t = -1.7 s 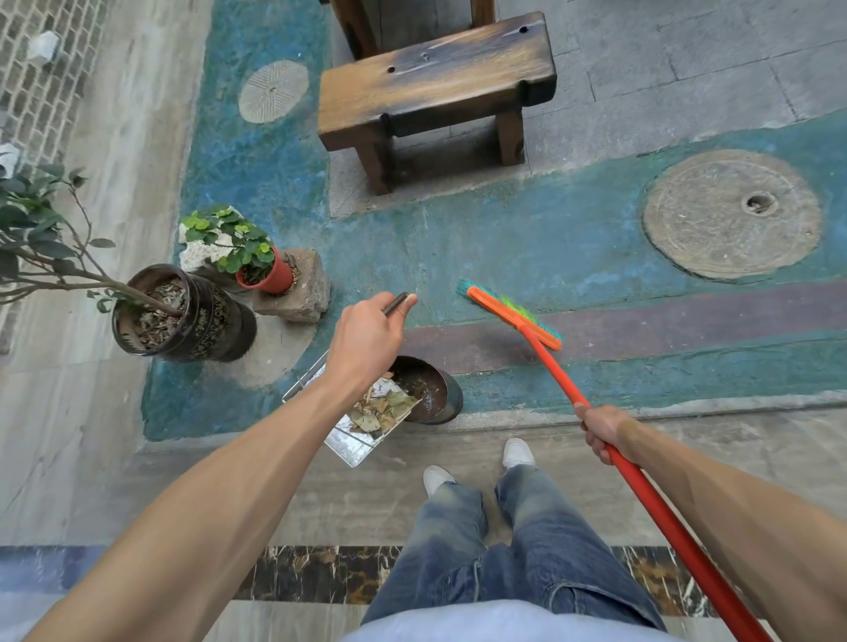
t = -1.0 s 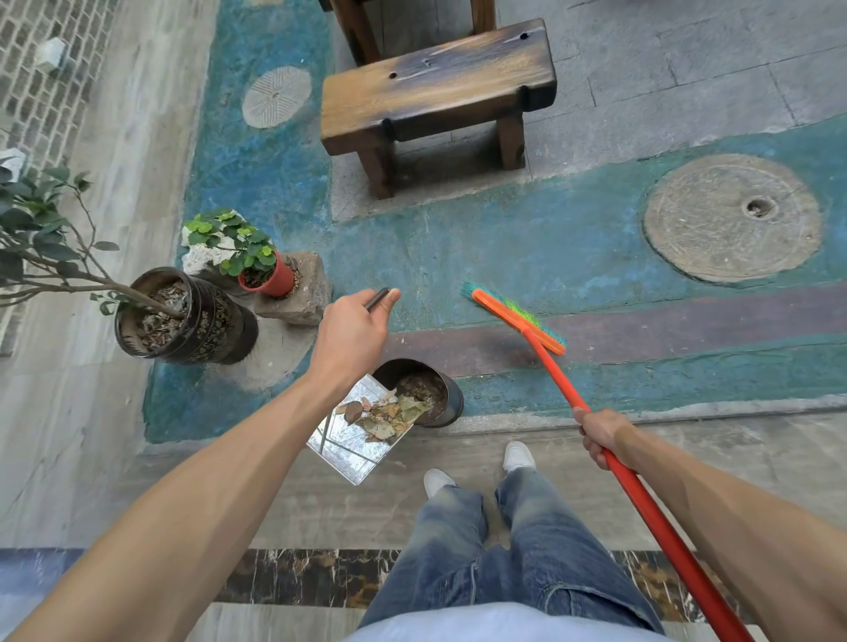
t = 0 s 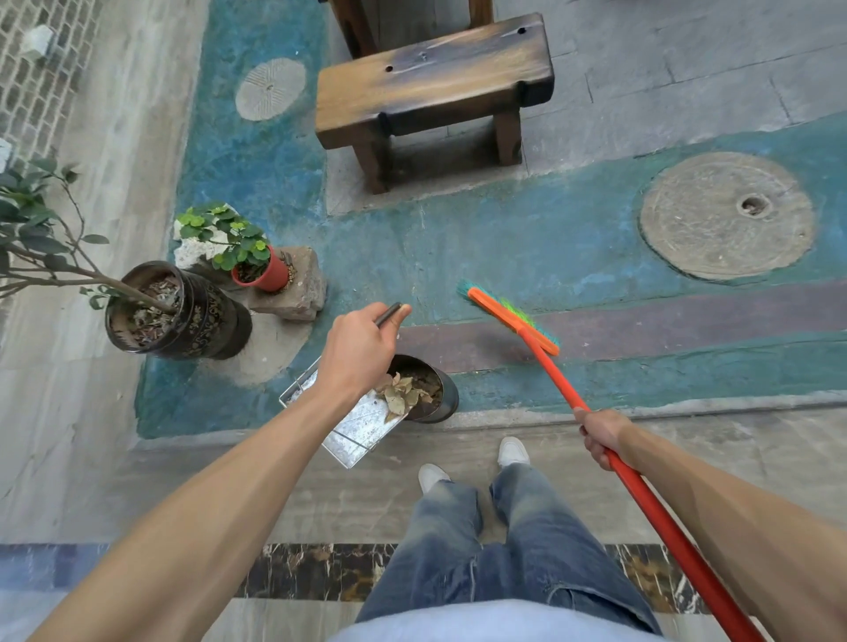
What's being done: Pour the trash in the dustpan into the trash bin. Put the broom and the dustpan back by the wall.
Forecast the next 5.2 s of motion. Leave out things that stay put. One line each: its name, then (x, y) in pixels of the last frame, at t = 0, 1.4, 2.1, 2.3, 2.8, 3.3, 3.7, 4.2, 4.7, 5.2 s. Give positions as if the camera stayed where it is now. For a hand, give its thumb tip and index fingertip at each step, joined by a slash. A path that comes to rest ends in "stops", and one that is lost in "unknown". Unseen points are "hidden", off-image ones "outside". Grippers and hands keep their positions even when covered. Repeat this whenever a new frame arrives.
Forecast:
metal long-handled dustpan: (349, 418) (352, 412) (404, 402) (459, 398) (737, 612) outside hidden hidden hidden hidden
red and orange broom: (576, 400) (569, 419) (614, 434) (655, 459) outside hidden hidden hidden hidden hidden
pile of dry leaves and scraps: (402, 394) (420, 397) (420, 397) (420, 397) (420, 397) hidden hidden hidden hidden hidden
left hand: (406, 305)/(385, 339) (389, 322)/(366, 356) (398, 281)/(380, 322) (452, 284)/(427, 331) outside/(734, 488) unknown
right hand: (576, 411)/(585, 434) (574, 428)/(581, 452) (610, 453)/(618, 461) (651, 489)/(655, 465) outside unknown

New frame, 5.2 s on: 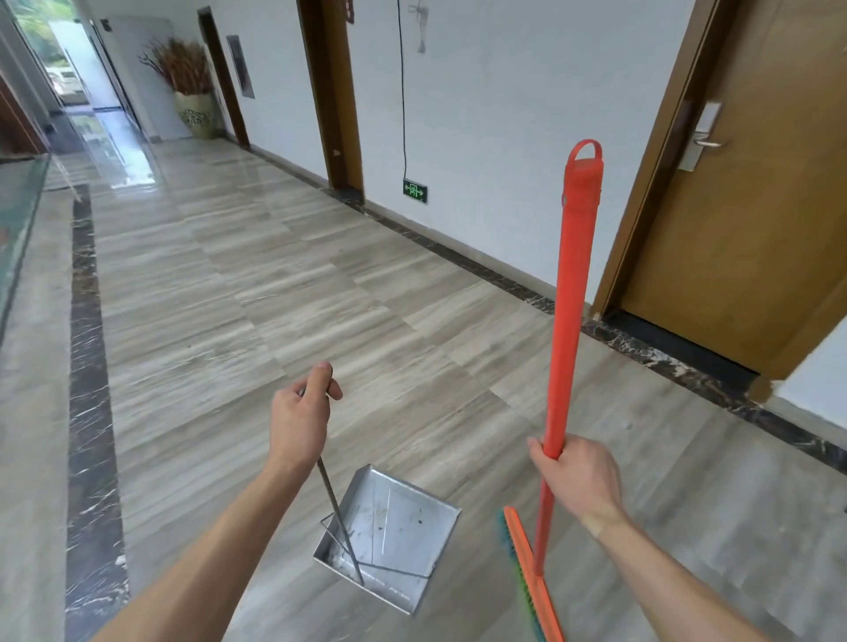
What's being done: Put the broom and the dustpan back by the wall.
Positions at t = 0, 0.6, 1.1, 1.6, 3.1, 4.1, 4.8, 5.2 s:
metal long-handled dustpan: (388, 536) (398, 358) (418, 291) (439, 249) (416, 175) (440, 199) (455, 209) (458, 209)
red and orange broom: (555, 432) (496, 297) (499, 244) (500, 202) (468, 153) (478, 168) (476, 187) (475, 190)
left hand: (324, 361)/(335, 401) (376, 242)/(380, 267) (409, 202)/(413, 219) (421, 177)/(427, 190) (432, 134)/(430, 138) (436, 172)/(436, 175) (455, 189)/(453, 189) (459, 186)/(457, 190)
right hand: (531, 436)/(550, 468) (482, 298)/(490, 315) (489, 245)/(496, 257) (489, 206)/(493, 216) (460, 154)/(461, 161) (472, 170)/(470, 172) (471, 188)/(471, 188) (471, 192)/(470, 190)

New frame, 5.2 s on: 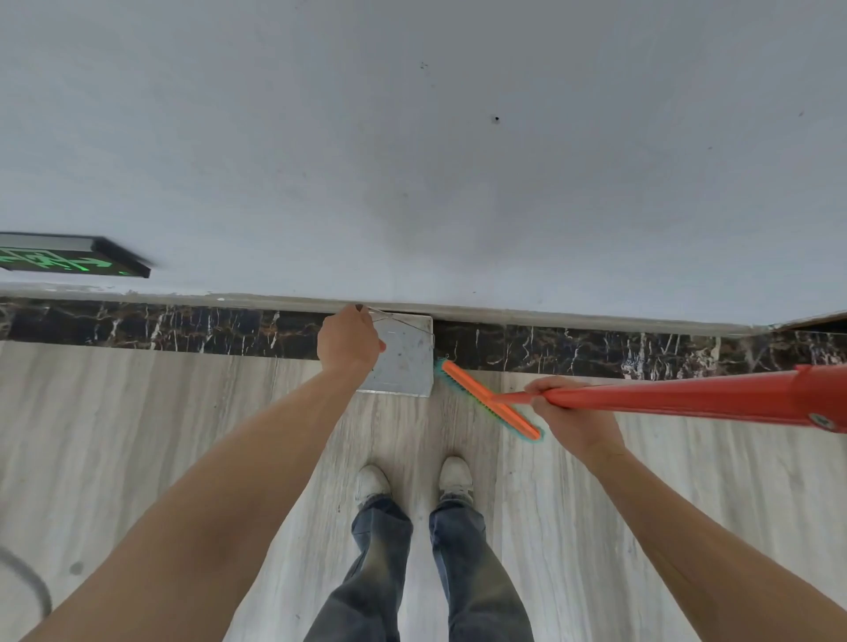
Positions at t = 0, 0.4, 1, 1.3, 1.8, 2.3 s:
metal long-handled dustpan: (397, 353) (395, 351) (369, 357) stops
red and orange broom: (572, 397) (572, 412) (516, 406) (450, 351) (374, 265) (378, 235)
left hand: (361, 309)/(362, 325) (371, 299)/(364, 305) (363, 256)/(384, 255) (404, 362)/(425, 320) (373, 213)/(372, 196) (375, 180)/(368, 180)
right hand: (536, 399)/(524, 394) (535, 410)/(523, 407) (477, 419)/(467, 416) (408, 390)/(401, 396) (365, 299)/(379, 305) (370, 259)/(384, 272)

